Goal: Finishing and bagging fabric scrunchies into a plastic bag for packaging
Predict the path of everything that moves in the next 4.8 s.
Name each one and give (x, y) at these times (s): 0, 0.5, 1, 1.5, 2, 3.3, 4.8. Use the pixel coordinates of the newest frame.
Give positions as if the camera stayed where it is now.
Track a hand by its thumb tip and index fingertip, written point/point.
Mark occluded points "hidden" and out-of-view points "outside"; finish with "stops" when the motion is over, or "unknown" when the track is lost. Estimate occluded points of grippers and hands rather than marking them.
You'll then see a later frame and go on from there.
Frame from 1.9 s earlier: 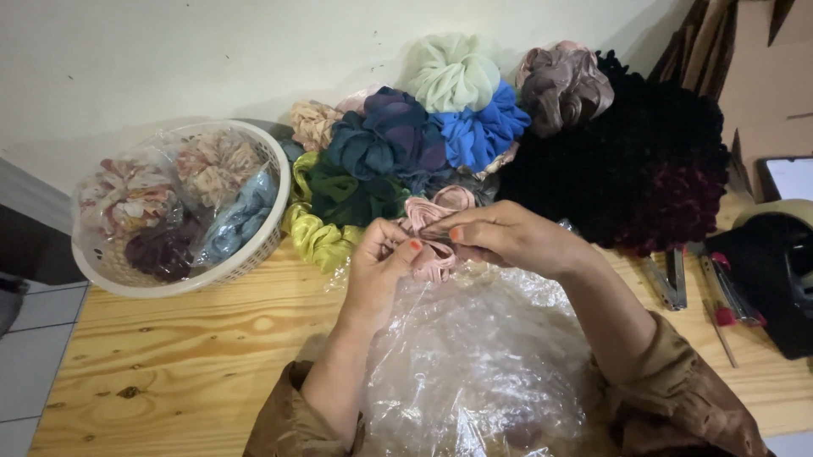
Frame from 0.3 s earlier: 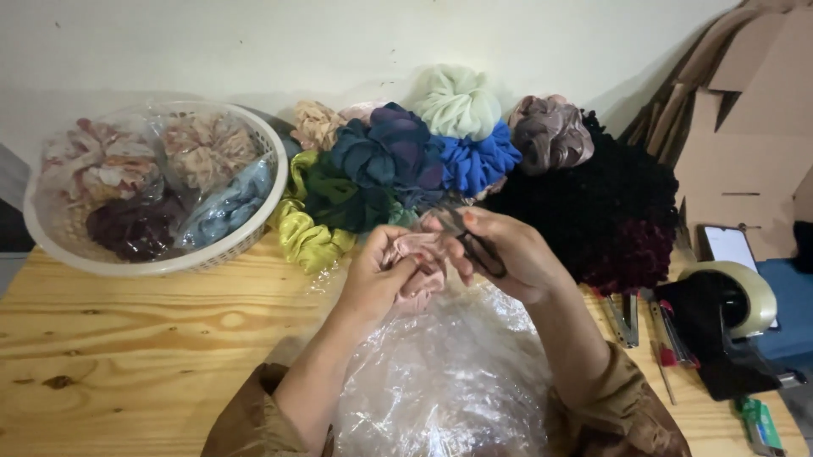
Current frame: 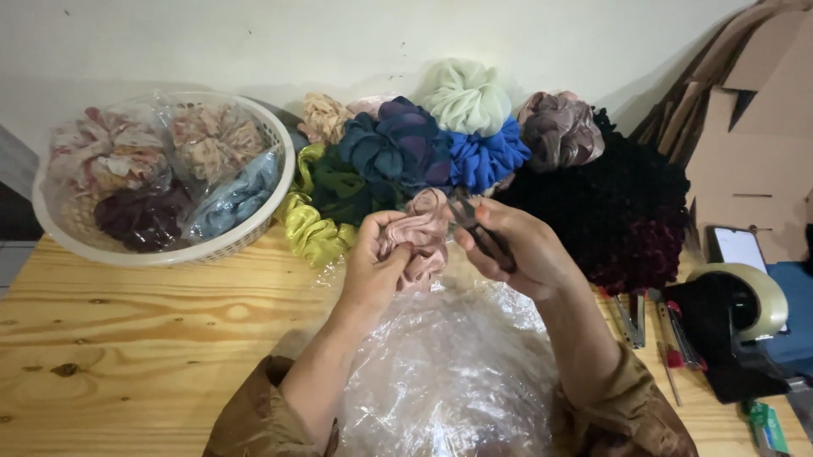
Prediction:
black thread snips: (480, 232) (443, 246) (456, 239) (452, 244) hidden (459, 220) (448, 242)
left hand: (408, 244)/(401, 216) (413, 245)/(406, 217) (417, 248)/(418, 219) (419, 259)/(431, 250) (420, 258)/(426, 251) (417, 247)/(406, 243) (388, 236)/(391, 244)
right hand: (479, 211)/(455, 216) (458, 249)/(431, 240) (475, 243)/(448, 232) (466, 247)/(443, 238) (477, 239)/(452, 223) (475, 226)/(451, 219) (465, 244)/(437, 230)

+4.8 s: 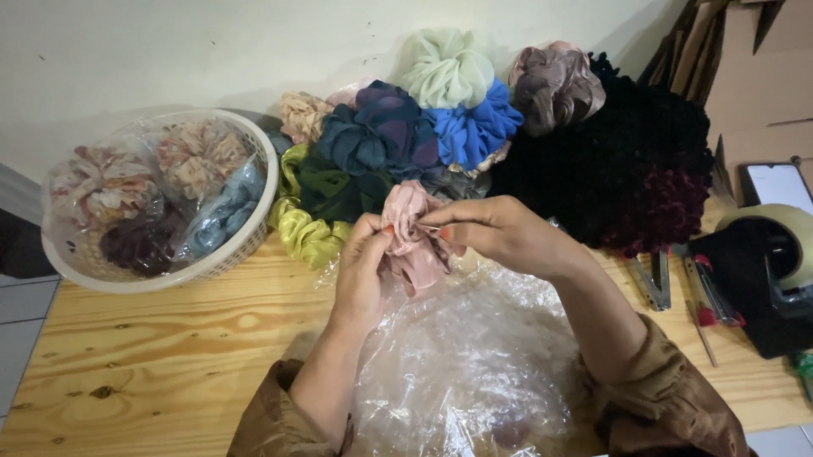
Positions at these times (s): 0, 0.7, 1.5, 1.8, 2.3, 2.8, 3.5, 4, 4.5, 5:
pink satin scrunchie: (413, 239) (411, 230) (411, 240) (400, 218) (406, 219) (412, 230) (417, 228) (424, 239) (414, 228) (428, 230)
black thread snips: (432, 230) (434, 215) (420, 235) (416, 234) (419, 232) (437, 219) hidden hidden hidden (464, 215)
left hand: (381, 229)/(386, 236) (410, 238)/(393, 198) (404, 227)/(404, 232) (404, 238)/(399, 234) (406, 248)/(395, 248) (407, 250)/(387, 197) (411, 256)/(399, 231) (414, 253)/(401, 249) (401, 250)/(391, 241) (408, 256)/(422, 234)
right hand: (448, 231)/(419, 219) (442, 214)/(419, 198) (442, 231)/(413, 223) (440, 231)/(418, 221) (448, 225)/(428, 214) (461, 218)/(435, 207) (459, 219)/(425, 204) (462, 232)/(429, 223) (463, 228)/(427, 220) (474, 218)/(437, 201)

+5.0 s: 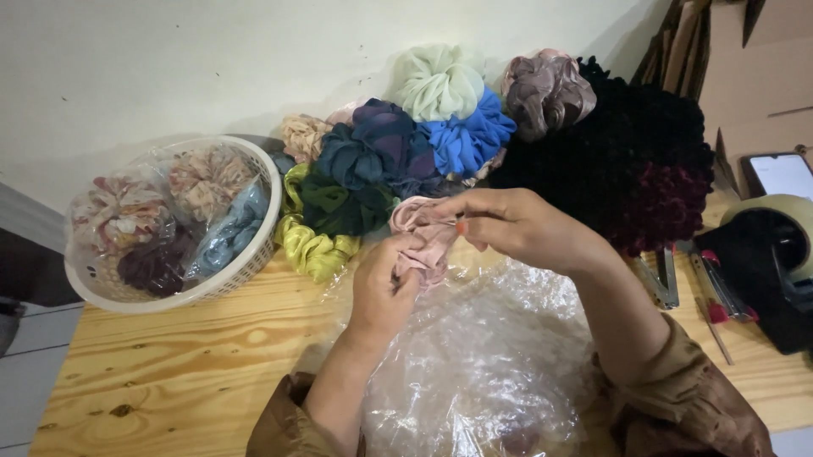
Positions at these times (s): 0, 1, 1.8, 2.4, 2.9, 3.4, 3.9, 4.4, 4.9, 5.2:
pink satin scrunchie: (424, 239) (425, 243) (425, 245) (394, 238) (409, 235) (474, 250) (615, 307) (683, 367) (684, 391) (683, 396)
black thread snips: (448, 221) hidden hidden (466, 222) (483, 249) (502, 286) stops
clear plastic bag: hidden hidden hidden hidden hidden hidden hidden hidden (413, 354) (391, 366)
left hand: (409, 266)/(420, 244) (419, 272)/(409, 254) (388, 250)/(401, 243) (369, 229)/(367, 213) (392, 240)/(379, 227) (437, 254)/(432, 225) (518, 374)/(528, 329) (518, 379)/(523, 322) (378, 376)/(359, 340) (314, 347)/(326, 332)
right hand: (466, 225)/(429, 210) (457, 232)/(425, 220) (481, 210)/(453, 201) (459, 236)/(448, 223) (479, 259)/(468, 245) (524, 281)/(475, 191) (612, 332)/(619, 278) (671, 370)/(680, 331) (672, 397)/(659, 352) (674, 399)/(664, 365)

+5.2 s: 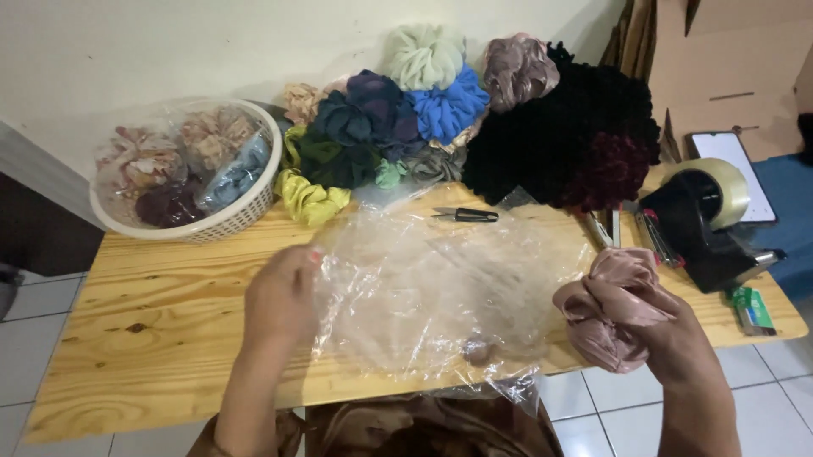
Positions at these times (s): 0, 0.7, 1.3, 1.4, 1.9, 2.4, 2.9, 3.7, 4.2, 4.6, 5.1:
pink satin scrunchie: (612, 308) (477, 348) (508, 274) (505, 271) (427, 276) (450, 267) (449, 260) (430, 266) (445, 256) (446, 258) (415, 259)
clear plastic bag: (375, 286) (386, 320) (397, 256) (398, 251) (385, 246) (397, 262) (388, 249) (369, 232) (387, 236) (393, 243) (400, 250)
left hand: (309, 262)/(320, 256) (331, 275)/(378, 277) (336, 299)/(355, 282) (341, 292)/(357, 285) (407, 289)/(392, 301) (378, 298)/(382, 312) (342, 303)/(376, 248) (416, 299)/(414, 208) (429, 299)/(424, 210) (432, 304)/(417, 209) (428, 301)/(408, 197)
right hand: (604, 309)/(600, 287) (480, 353)/(449, 322) (491, 288)/(493, 261) (495, 278)/(499, 254) (410, 332)/(421, 264) (454, 278)/(461, 276) (459, 262)/(462, 248) (435, 264)/(438, 255) (447, 270)/(441, 230) (444, 285)/(435, 236) (450, 290)/(428, 258)

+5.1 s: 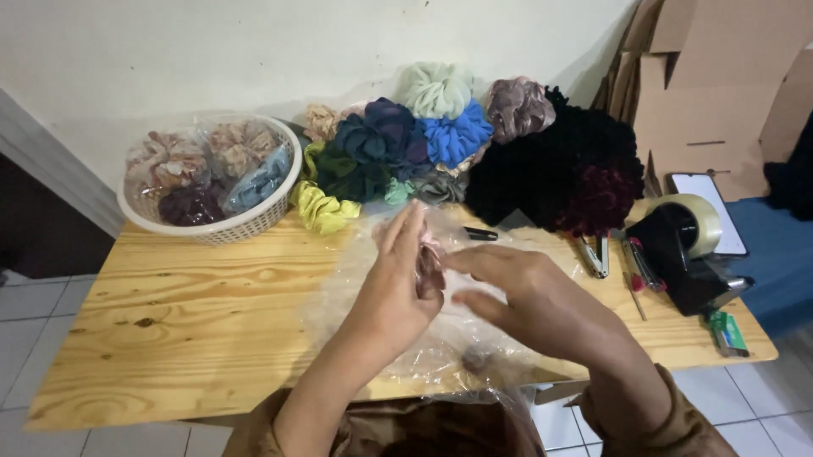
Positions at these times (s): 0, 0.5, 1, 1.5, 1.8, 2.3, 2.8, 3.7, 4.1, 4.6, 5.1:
pink satin scrunchie: (426, 263) (426, 266) (406, 293) (417, 314) (405, 293) (395, 204) (376, 219) (397, 232) (401, 259) (403, 290) (401, 279)
clear plastic bag: (413, 254) (432, 254) (423, 288) (441, 308) (431, 287) (424, 196) (392, 208) (388, 207) (399, 231) (402, 263) (402, 259)
left hand: (436, 302)/(422, 208) (400, 259)/(357, 191) (390, 308)/(380, 259) (423, 324)/(415, 277) (412, 299)/(409, 260) (395, 198)/(391, 185) (379, 211)/(375, 213) (387, 220)/(387, 200) (393, 243)/(399, 224) (408, 270)/(418, 252) (398, 263)/(407, 246)
right hand: (457, 292)/(438, 263) (463, 248)/(454, 246) (515, 250)/(471, 250) (454, 312)/(441, 295) (446, 298)/(424, 258) (417, 197)/(406, 184) (429, 202)/(409, 179) (404, 196)/(405, 190) (422, 190)/(419, 162) (427, 228)/(424, 217) (433, 171)/(426, 143)

